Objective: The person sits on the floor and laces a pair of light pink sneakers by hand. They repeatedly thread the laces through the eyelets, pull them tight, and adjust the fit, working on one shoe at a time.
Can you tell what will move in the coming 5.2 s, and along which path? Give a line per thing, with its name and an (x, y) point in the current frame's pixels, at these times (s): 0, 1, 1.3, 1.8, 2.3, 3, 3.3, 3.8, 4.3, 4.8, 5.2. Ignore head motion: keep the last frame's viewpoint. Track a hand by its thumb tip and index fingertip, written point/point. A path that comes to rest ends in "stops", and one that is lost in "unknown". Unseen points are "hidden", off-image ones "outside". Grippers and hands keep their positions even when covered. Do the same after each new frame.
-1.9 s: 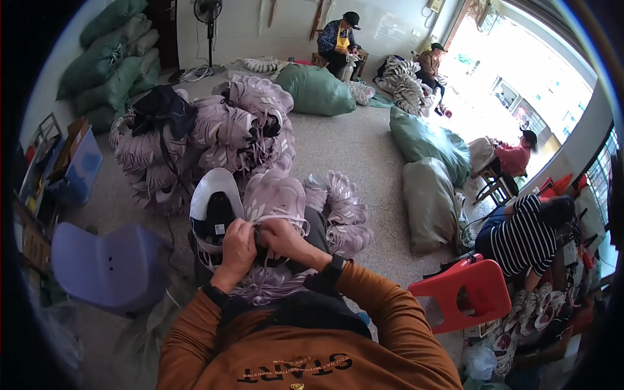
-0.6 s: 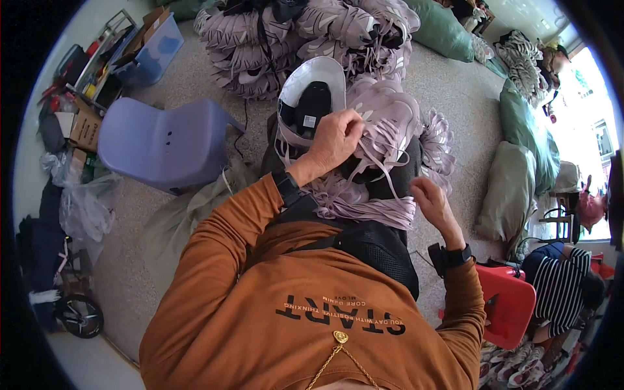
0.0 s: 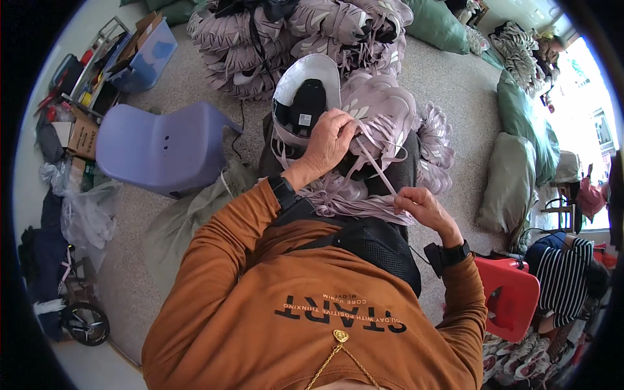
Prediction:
light pink sneaker upper with white lining: (378, 127) (377, 129) (378, 127) (378, 127) (377, 127) (378, 127) (376, 124) (385, 107) (308, 88) (299, 84) (304, 87)
light pink sneaker upper with mesh tongue: hidden hidden hidden hidden hidden hidden hidden hidden hidden (373, 106) (373, 126)
light pink flat shoelace: (372, 158) (371, 148) (371, 146) (373, 146) (371, 149) (369, 150) (367, 145) (362, 124) hidden hidden hidden
left hand: (355, 124)/(351, 121) (361, 113)/(358, 121) (362, 129)/(358, 126) (371, 128)/(368, 129) (357, 127)/(356, 120) (351, 126)/(349, 122) (347, 124)/(344, 119) (324, 155)/(316, 143) (337, 174)/(338, 158) (327, 138)/(329, 122) (335, 125)/(336, 109)
right hand: (397, 201)/(396, 207) (390, 157)/(389, 153) (387, 153)/(389, 151) (397, 150)/(394, 155) (400, 163)/(396, 159) (402, 157)/(399, 148) (402, 148)/(403, 138) (406, 89)/(396, 86) (302, 66)/(296, 69) (367, 127)/(365, 107) (395, 141)/(401, 120)

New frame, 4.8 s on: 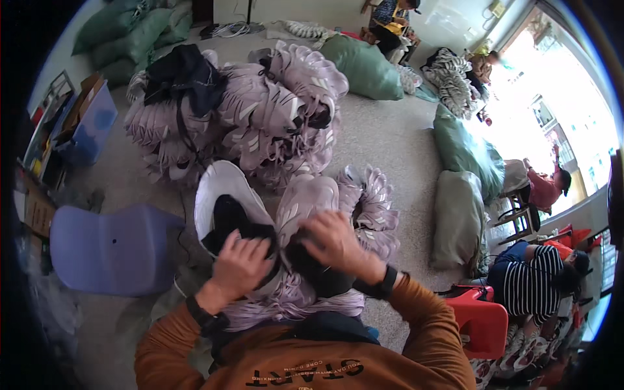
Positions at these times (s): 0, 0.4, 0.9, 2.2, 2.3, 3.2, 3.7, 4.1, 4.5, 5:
light pink sneaker upper with mesh tongue: (310, 210) (313, 229) (314, 235) (304, 226) (307, 226) (315, 228) (317, 232) (311, 236) stops
left hand: (270, 265)/(269, 249) (275, 246)/(273, 230) (278, 252)/(279, 241) (294, 270)/(308, 254) (295, 269)/(307, 254) (298, 271)/(314, 259) (303, 253)/(306, 233) (273, 304)/(277, 298) (265, 314)/(276, 308) (310, 305)/(316, 296)
right hand: (307, 244)/(302, 224) (337, 250)/(341, 229) (319, 269)/(320, 245) (326, 237)/(325, 227) (325, 236)/(324, 230) (358, 230)/(350, 233) (346, 256)/(338, 262) (329, 299)/(319, 292) (343, 297)/(338, 291) (335, 300)/(334, 296)

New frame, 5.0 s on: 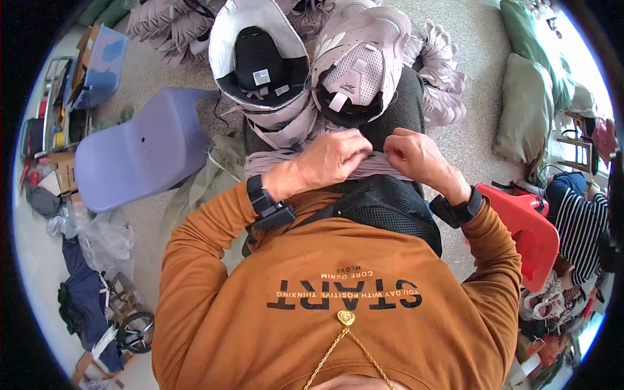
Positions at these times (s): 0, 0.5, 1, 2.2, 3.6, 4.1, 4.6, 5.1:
light pink flat shoelace: (378, 153) (438, 141) (407, 140) (386, 134) (388, 85) (378, 131) (357, 122) (387, 72)
left hand: (361, 158)/(370, 147) (380, 139)/(381, 149) (323, 150)/(311, 147) (379, 92)/(371, 72) (388, 92)/(386, 72) (381, 71)/(375, 74) (300, 78)/(294, 78) (365, 122)/(356, 130)
right hand: (393, 156)/(392, 150) (499, 136)/(489, 140) (516, 123)/(511, 141) (401, 75)/(394, 77) (392, 65)/(396, 67) (394, 75)/(401, 75) (415, 75)/(406, 69) (444, 96)/(437, 77)

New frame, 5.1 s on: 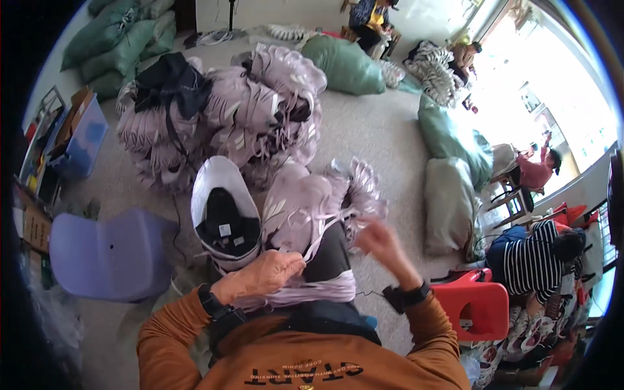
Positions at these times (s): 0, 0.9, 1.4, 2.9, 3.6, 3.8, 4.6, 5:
light pink sneaker upper with mesh tongue: (300, 213) (300, 213) (300, 213) (308, 217) (299, 224) (298, 223) (294, 227) (294, 228)
light pink flat shoelace: (317, 226) (321, 230) (318, 234) (315, 232) (300, 223) (299, 222) (299, 227) (298, 229)
left hand: (303, 266)/(297, 272) (329, 269)/(327, 275) (313, 266)/(307, 266) (304, 232)/(303, 226) (302, 202)/(296, 190) (303, 199)/(298, 183) (298, 223)/(316, 207) (302, 224)/(316, 206)
right hand: (361, 234)/(355, 220) (334, 264)/(331, 269) (324, 265)/(319, 262) (324, 222)/(321, 226) (318, 223)/(317, 229) stops

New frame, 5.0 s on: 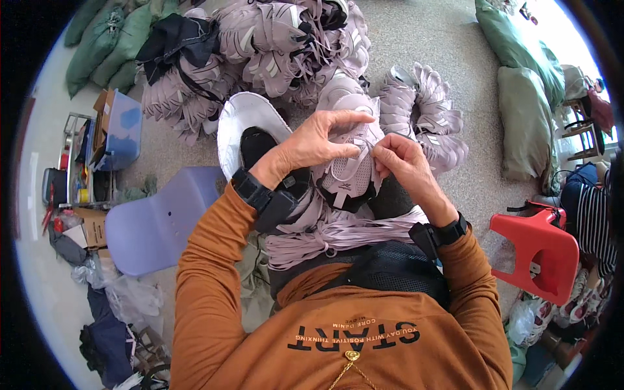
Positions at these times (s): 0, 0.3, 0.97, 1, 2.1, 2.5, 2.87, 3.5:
light pink sneaker upper with mesh tongue: (349, 156) (351, 156) (349, 155) (349, 155) (344, 157) (351, 169) (349, 151) (356, 151)
light pink flat shoelace: (353, 158) (354, 158) (351, 156) (351, 156) (337, 153) (320, 106) (293, 111) (401, 123)
left hand: (357, 152)/(372, 126) (360, 148)/(370, 121) (359, 145)/(372, 122) (359, 145)/(372, 122) (344, 107)/(357, 104) (343, 148)/(349, 138) (257, 82)/(270, 65) (321, 129)/(330, 126)
right hand: (377, 148)/(375, 158) (376, 151)/(375, 159) (374, 151)/(374, 160) (374, 151)/(374, 160) (358, 141)/(351, 127) (318, 94)/(311, 84) (358, 135)/(355, 122) (504, 114)/(489, 107)

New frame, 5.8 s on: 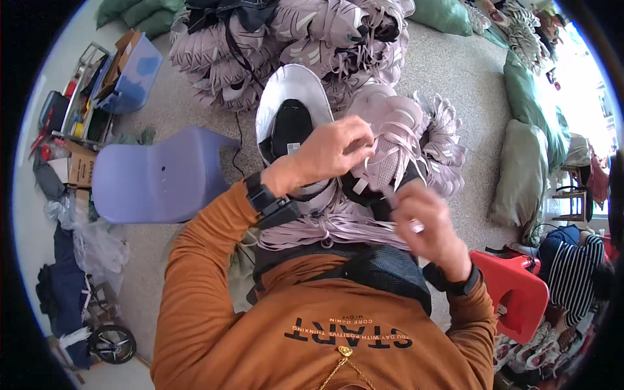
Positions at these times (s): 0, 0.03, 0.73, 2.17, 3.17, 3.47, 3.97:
light pink sneaker upper with mesh tongue: (388, 146) (389, 147) (386, 134) (390, 137) (373, 136) (377, 133) (383, 148)
light pink flat shoelace: (400, 156) (400, 156) (364, 149) (377, 244) (386, 134) (382, 118) (389, 170)
left hand: (370, 157)/(367, 143) (368, 163)/(366, 148) (352, 161)/(357, 155) (397, 163)/(376, 105) (402, 197)/(399, 190) (401, 199)/(397, 190) (413, 257)/(398, 281)
right hand: (395, 225)/(401, 226) (408, 215)/(414, 218) (378, 149)/(376, 140) (384, 344)/(376, 350) (395, 129)/(387, 122) (363, 78)/(357, 67) (409, 117)/(412, 118)

